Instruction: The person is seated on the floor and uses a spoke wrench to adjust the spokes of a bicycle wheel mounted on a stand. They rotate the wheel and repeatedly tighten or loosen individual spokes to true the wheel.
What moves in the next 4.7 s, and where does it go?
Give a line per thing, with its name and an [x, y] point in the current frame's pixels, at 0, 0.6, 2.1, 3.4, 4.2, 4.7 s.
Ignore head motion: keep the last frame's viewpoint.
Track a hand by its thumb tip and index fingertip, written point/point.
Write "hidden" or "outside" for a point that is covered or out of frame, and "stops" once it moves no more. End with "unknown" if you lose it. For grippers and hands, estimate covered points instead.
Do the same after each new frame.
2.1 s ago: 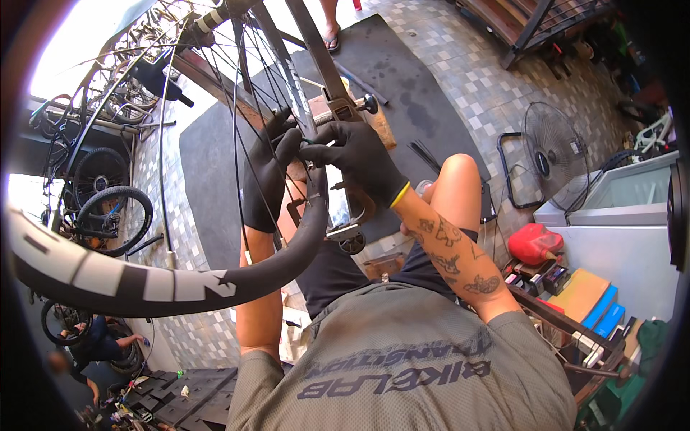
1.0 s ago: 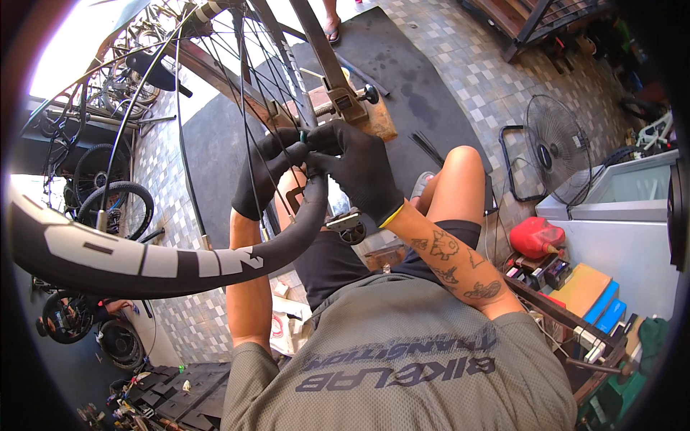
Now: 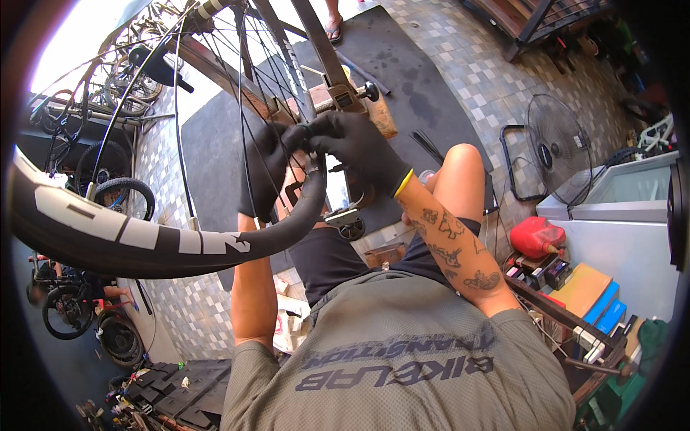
small green spoke wrench: [305, 130] [305, 146] [304, 136] hidden [306, 150] [300, 146]
left hand: [298, 129]/[296, 138] [257, 122]/[270, 102] [290, 133]/[290, 143] [302, 142]/[290, 155] [258, 120]/[275, 109] [281, 144]/[292, 137]
right hand: [313, 141]/[308, 136] [314, 168]/[316, 156] [306, 154]/[303, 140] [303, 158]/[300, 139] [310, 171]/[316, 159] [302, 169]/[307, 150]

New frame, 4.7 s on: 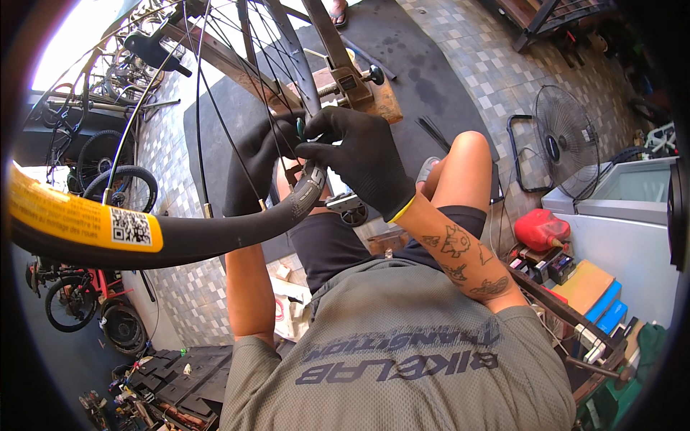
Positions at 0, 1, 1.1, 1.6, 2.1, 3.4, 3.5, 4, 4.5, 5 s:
black spoked bicycle wheel: [194, 124] [263, 106] [258, 110] [251, 116] [253, 120] [251, 117] [251, 128] [206, 134] [175, 103] [182, 99]
small green spoke wrench: [301, 128] hidden hidden hidden hidden hidden hidden [284, 137] [298, 119] [310, 120]
left hand: [282, 126]/[294, 119] [229, 157]/[220, 168] [228, 158]/[218, 170] [226, 157]/[213, 171] [238, 168]/[225, 185] [219, 171]/[213, 177] [224, 174]/[217, 177] [296, 139]/[283, 145] [254, 108]/[267, 102] [289, 91]/[297, 78]
right hand: [303, 152]/[308, 132] [481, 188]/[496, 185] [478, 195]/[496, 188] [480, 192]/[498, 183] [482, 193]/[503, 184] [481, 192]/[499, 180] [481, 190]/[495, 178] [434, 111]/[426, 99] [315, 121]/[310, 118] [318, 134]/[318, 130]

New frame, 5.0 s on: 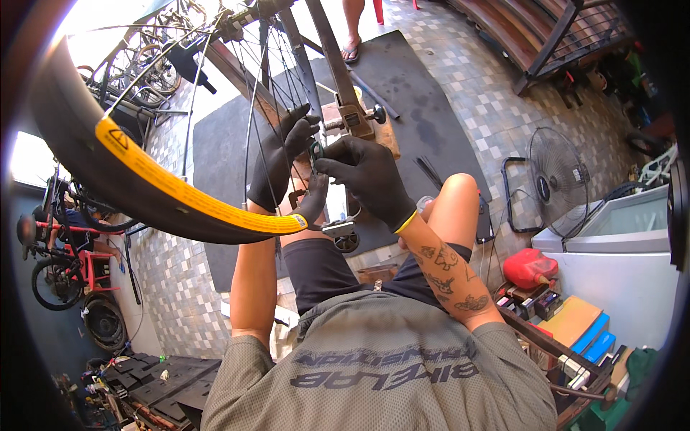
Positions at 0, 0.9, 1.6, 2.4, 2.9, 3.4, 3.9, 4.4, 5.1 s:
black spoked bicycle wheel: [205, 113] [212, 113] [211, 117] [209, 119] [208, 119] [210, 119] [205, 121] [207, 127] [213, 128]
small green spoke wrench: [316, 151] [311, 146] [314, 137] [310, 154] [310, 148] [317, 139] [325, 130] [313, 151] [318, 124]
left hand: [300, 122]/[308, 111] [310, 155]/[314, 152] [306, 129]/[299, 123] [311, 109]/[300, 100] [301, 150]/[302, 143] [318, 145]/[306, 150] [303, 132]/[304, 118] [302, 129]/[298, 121] [317, 144]/[303, 156]
right hand: [321, 164]/[322, 160] [316, 170]/[313, 160] [317, 148]/[315, 137] [313, 173]/[315, 165] [309, 164]/[319, 145] [315, 152]/[313, 138] [323, 148]/[323, 140] [312, 167]/[317, 156] [314, 160]/[308, 141]

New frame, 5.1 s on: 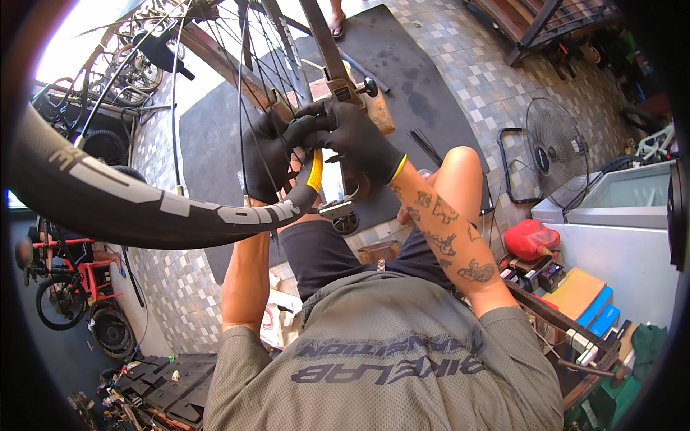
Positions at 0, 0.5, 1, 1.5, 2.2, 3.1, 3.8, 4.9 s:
black spoked bicycle wheel: [194, 116] [191, 118] [196, 122] [197, 120] [194, 122] [195, 119] [188, 116] [351, 31]
small green spoke wrench: [306, 101] [309, 85] [302, 124] [299, 117] [299, 108] [300, 132] hidden hidden
left hand: [307, 122]/[293, 136] [258, 100]/[278, 91] [267, 100]/[274, 94] [296, 126]/[299, 120] [277, 104]/[284, 107] [286, 100]/[280, 95] [306, 115]/[289, 129] [306, 97]/[306, 85]
right hand: [304, 139]/[297, 120] [310, 94]/[314, 91] [302, 141]/[308, 131] [298, 140]/[309, 119] [306, 119]/[303, 107] [303, 147]/[306, 138] [308, 135]/[299, 125] [368, 205]/[365, 202]

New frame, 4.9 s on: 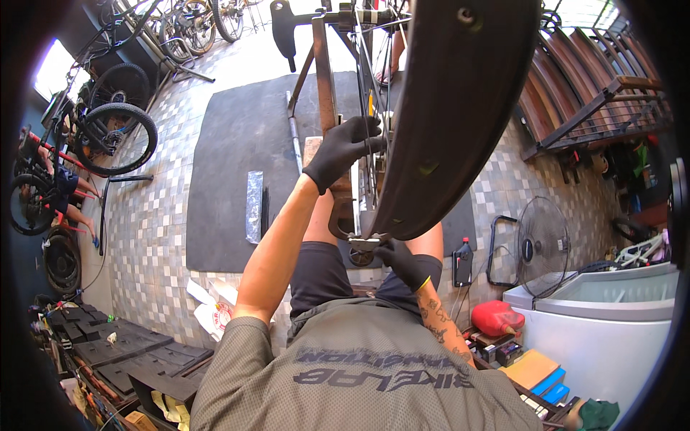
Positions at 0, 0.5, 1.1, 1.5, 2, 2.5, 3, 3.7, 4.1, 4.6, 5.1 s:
black spoked bicycle wheel: [437, 102] [445, 108] [444, 109] [445, 111] [353, 112] [284, 92] [276, 108] [277, 108] [276, 118] stops
small green spoke wrench: hidden [380, 257] [388, 259] [395, 252] [405, 241] [384, 165] [372, 150] [363, 156] stops
left hand: [382, 139]/[378, 127] [382, 140]/[378, 129] [382, 136]/[374, 124] [388, 143]/[376, 131] [372, 140]/[366, 129] [360, 141]/[359, 135] [366, 144]/[366, 137] [359, 159]/[360, 149] [360, 162]/[358, 156] [358, 164]/[355, 159] [366, 161]/[351, 165]
right hand: [377, 247]/[373, 244] [358, 264]/[371, 244] [368, 260]/[381, 250] [405, 246]/[407, 245] [407, 231]/[406, 236] [392, 162]/[386, 165] [369, 159]/[371, 156] [362, 172]/[364, 168] [366, 171]/[367, 167] [365, 176]/[367, 168] [367, 172]/[371, 162]

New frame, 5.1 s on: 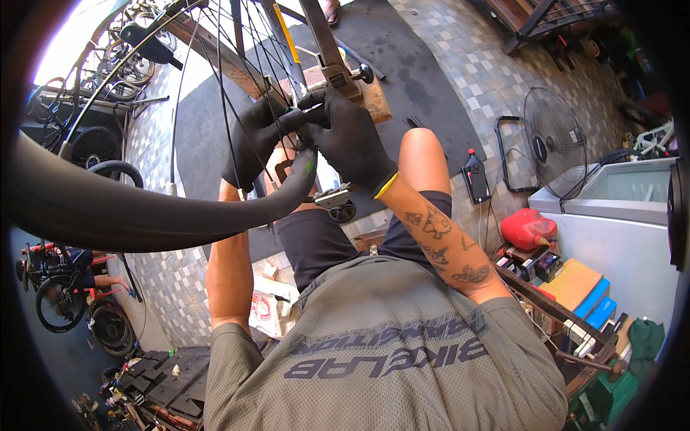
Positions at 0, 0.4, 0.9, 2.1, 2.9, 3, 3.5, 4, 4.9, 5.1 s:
black spoked bicycle wheel: [189, 116] [183, 110] [188, 101] [191, 33] [176, 84] [179, 82] [177, 82] [173, 35] [167, 76] [184, 93]
small green spoke wrench: [296, 105] [297, 100] [299, 122] [297, 83] [304, 117] [302, 117] [296, 126] [297, 121] [306, 82] [306, 110]
left hand: [298, 113]/[288, 123] [261, 98]/[271, 95] [283, 95]/[285, 86] [297, 97]/[289, 76] [296, 81]/[290, 60] [297, 79]/[289, 57] [297, 76]/[285, 56] [293, 130]/[293, 127] [281, 115]/[282, 94] [286, 100]/[292, 84]
right hand: [301, 124]/[304, 111] [304, 108]/[303, 95] [306, 137]/[309, 128] [301, 93]/[302, 82] [311, 132]/[310, 124] [309, 133]/[309, 125] [301, 142]/[307, 134] [301, 142]/[303, 130] [313, 96]/[311, 87] [312, 122]/[311, 114]

